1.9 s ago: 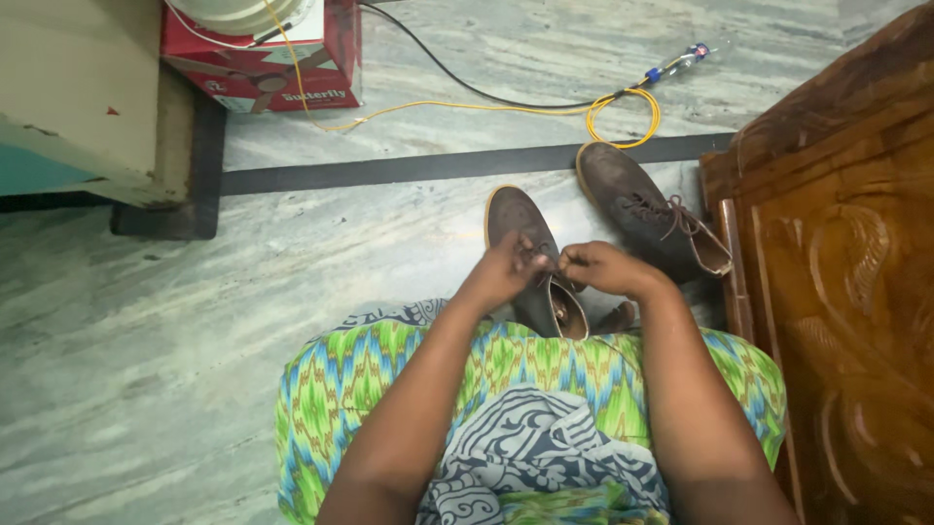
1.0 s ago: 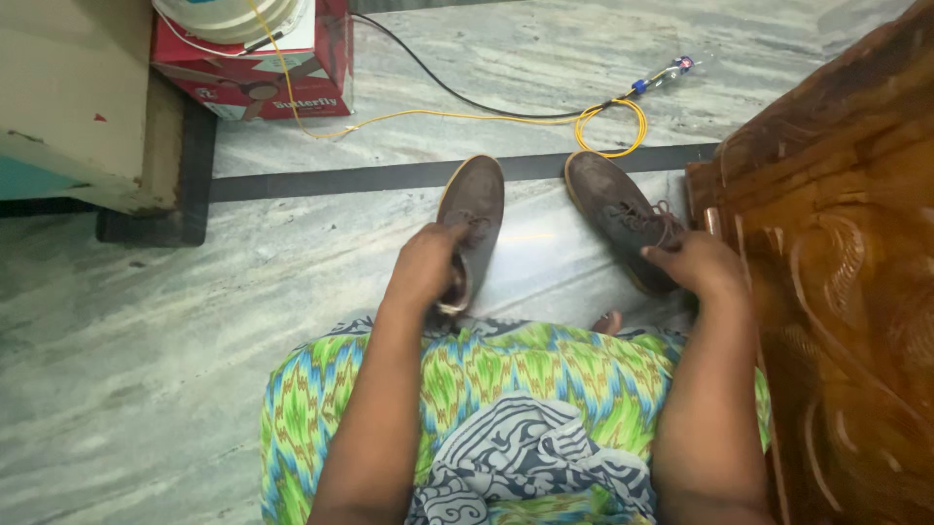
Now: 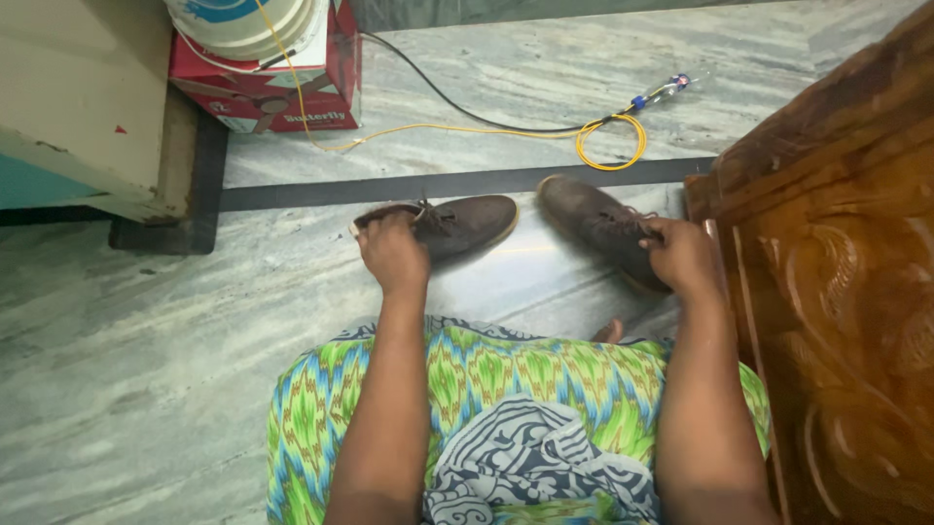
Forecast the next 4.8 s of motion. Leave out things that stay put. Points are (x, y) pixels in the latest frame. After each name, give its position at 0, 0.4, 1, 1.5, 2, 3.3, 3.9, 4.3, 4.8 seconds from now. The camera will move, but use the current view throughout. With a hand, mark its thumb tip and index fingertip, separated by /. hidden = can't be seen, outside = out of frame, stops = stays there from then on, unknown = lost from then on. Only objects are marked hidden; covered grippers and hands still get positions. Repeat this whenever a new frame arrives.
brown leather lace-up boot: (439, 229) (404, 237) stops
brown leather lace-up boot: (610, 230) (582, 268) (537, 274) (554, 276) (562, 258) (549, 272) (534, 280) (517, 274) (490, 269)
left hand: (409, 233)/(412, 217) (490, 256)/(480, 230) (520, 332)/(485, 283) (524, 348)/(516, 325) (536, 365)/(528, 352) (520, 251)/(514, 248) (447, 254)/(449, 243) (525, 305)/(518, 275) (526, 290)/(515, 277)
right hand: (650, 244)/(646, 228) (652, 253)/(632, 243) (576, 254)/(569, 256) (601, 248)/(604, 220) (595, 282)/(600, 246) (590, 230)/(583, 235) (588, 274)/(575, 275) (533, 361)/(528, 357) (552, 272)/(544, 272)

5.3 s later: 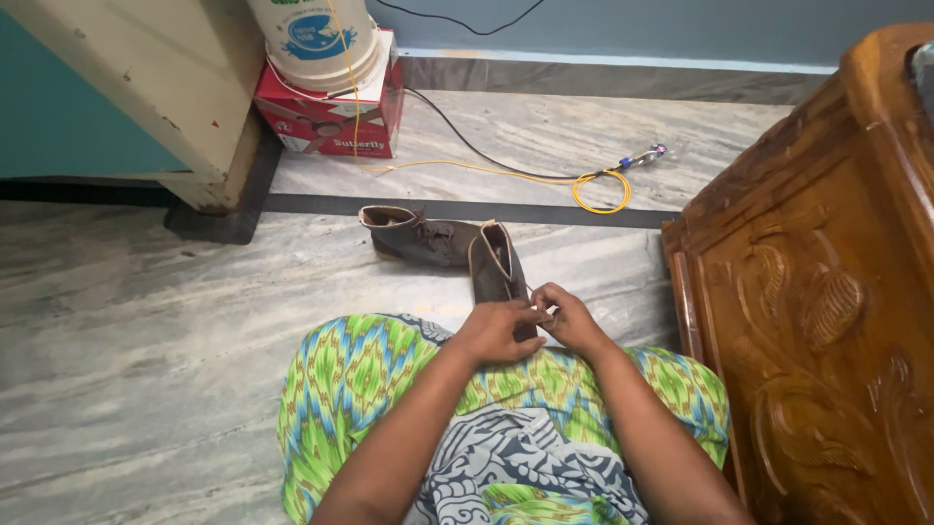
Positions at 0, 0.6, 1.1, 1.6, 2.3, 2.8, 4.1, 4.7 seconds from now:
brown leather lace-up boot: (499, 286) (502, 289) (506, 288) (505, 286) (493, 285) (491, 287) (519, 284) (518, 285)
left hand: (541, 342)/(545, 316) (472, 269)/(466, 262) (502, 291)/(501, 289) (521, 305)/(519, 296) (527, 305)/(534, 315) (535, 332)/(535, 341) (526, 280)/(507, 275) (508, 280)/(502, 284)
right hand: (531, 314)/(534, 306) (612, 271)/(625, 261) (547, 301)/(545, 290) (532, 320)/(526, 283) (532, 324)/(524, 285) (527, 324)/(508, 298) (530, 286)/(531, 275) (554, 276)/(548, 286)

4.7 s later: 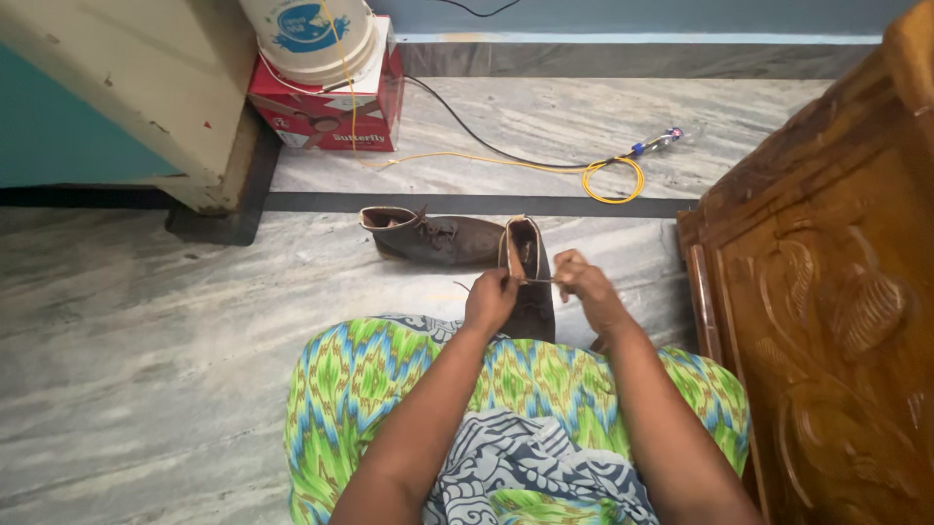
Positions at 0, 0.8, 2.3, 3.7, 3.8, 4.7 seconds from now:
left hand: (517, 278)/(511, 282) outside (535, 311)/(521, 300) (529, 299)/(525, 296) (526, 301)/(523, 296) (535, 321)/(541, 290)
right hand: (566, 275)/(559, 285) (553, 300)/(550, 294) (515, 375)/(506, 350) (542, 288)/(543, 283) (545, 291)/(547, 286) (549, 312)/(547, 311)

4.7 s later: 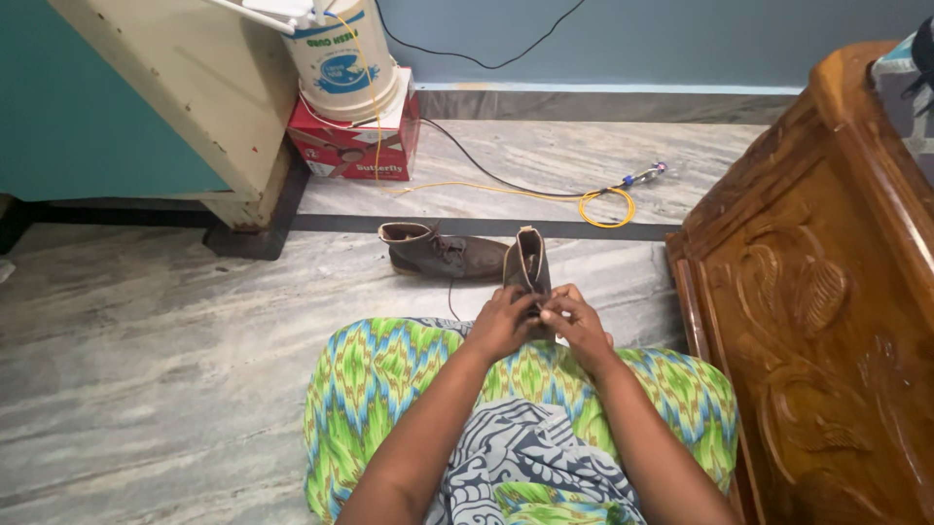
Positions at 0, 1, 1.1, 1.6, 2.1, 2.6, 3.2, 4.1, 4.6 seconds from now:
brown leather lace-up boot: (528, 286) (510, 293) stops
left hand: (535, 325)/(540, 296) (521, 312)/(512, 307) (519, 319)/(510, 308) (527, 334)/(514, 301) (542, 328)/(539, 316) (558, 360)/(553, 360) (479, 280)/(481, 293) (509, 304)/(502, 284) (509, 308)/(505, 298)
right hand: (547, 315)/(546, 315) (604, 296)/(599, 284) (623, 294)/(615, 290) (554, 309)/(555, 304) (550, 310)/(540, 311) (568, 306)/(566, 322) (537, 324)/(533, 326) (517, 328)/(520, 320) (661, 270)/(650, 285)

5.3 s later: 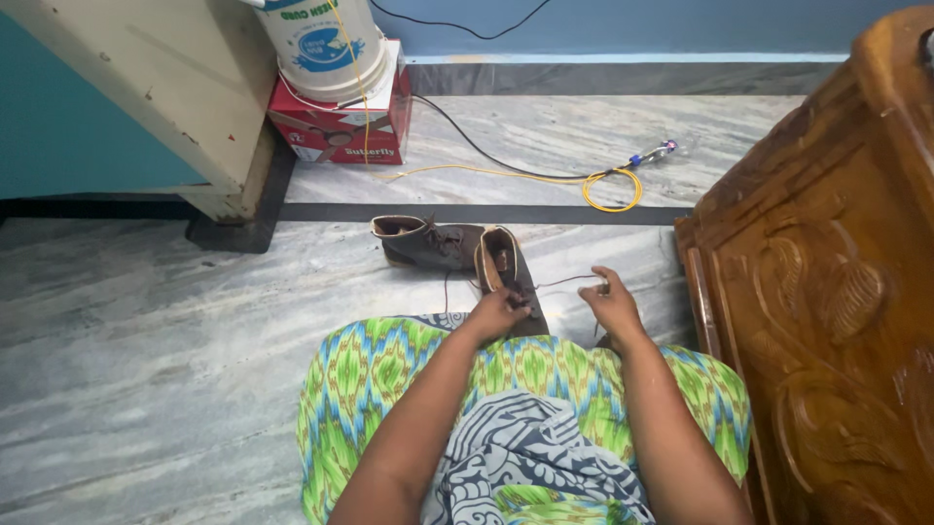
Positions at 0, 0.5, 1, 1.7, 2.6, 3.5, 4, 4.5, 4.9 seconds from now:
left hand: (530, 311)/(518, 300) (468, 264)/(471, 280) (494, 284)/(487, 296) (526, 313)/(537, 321) (525, 294)/(531, 297) (507, 299)/(498, 293) (506, 303)/(497, 300) (514, 313)/(493, 309) (523, 303)/(516, 304)
right hand: (581, 291)/(592, 269) (551, 329)/(546, 317) (552, 328)/(546, 321) (532, 332)/(524, 306) (559, 293)/(556, 290) (512, 306)/(509, 298) (517, 305)/(519, 304) (516, 312)/(520, 319) (528, 292)/(528, 301)

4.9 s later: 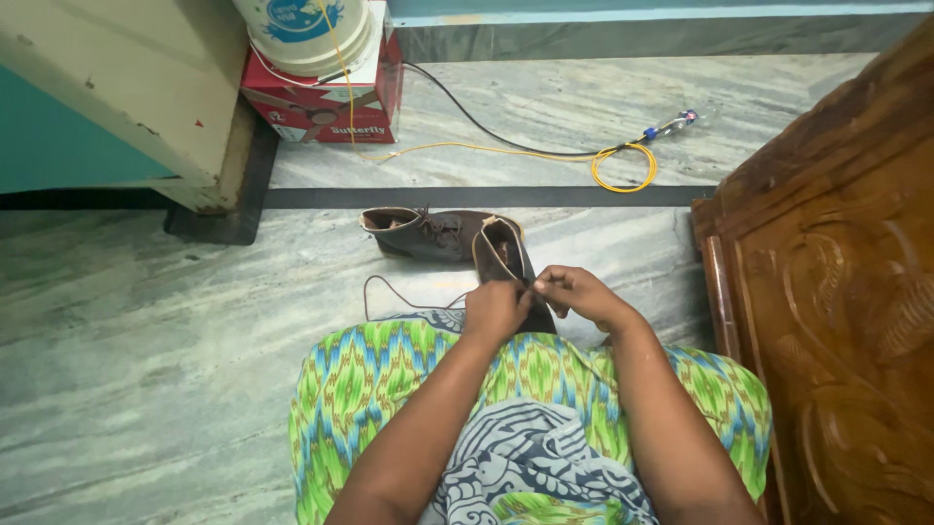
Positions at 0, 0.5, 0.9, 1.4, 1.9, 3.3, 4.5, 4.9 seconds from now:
left hand: (530, 295)/(523, 296) (529, 273)/(526, 288) (540, 295)/(537, 300) (533, 299)/(526, 273) (522, 310)/(515, 284) (530, 292)/(525, 308) (508, 290)/(510, 307) (532, 285)/(518, 298)
right hand: (536, 287)/(536, 295) (523, 310)/(521, 312) (596, 245)/(574, 237) (536, 281)/(538, 282) (618, 235)/(605, 232) (536, 299)/(535, 310) (526, 310)/(521, 299) (526, 312)/(525, 320)

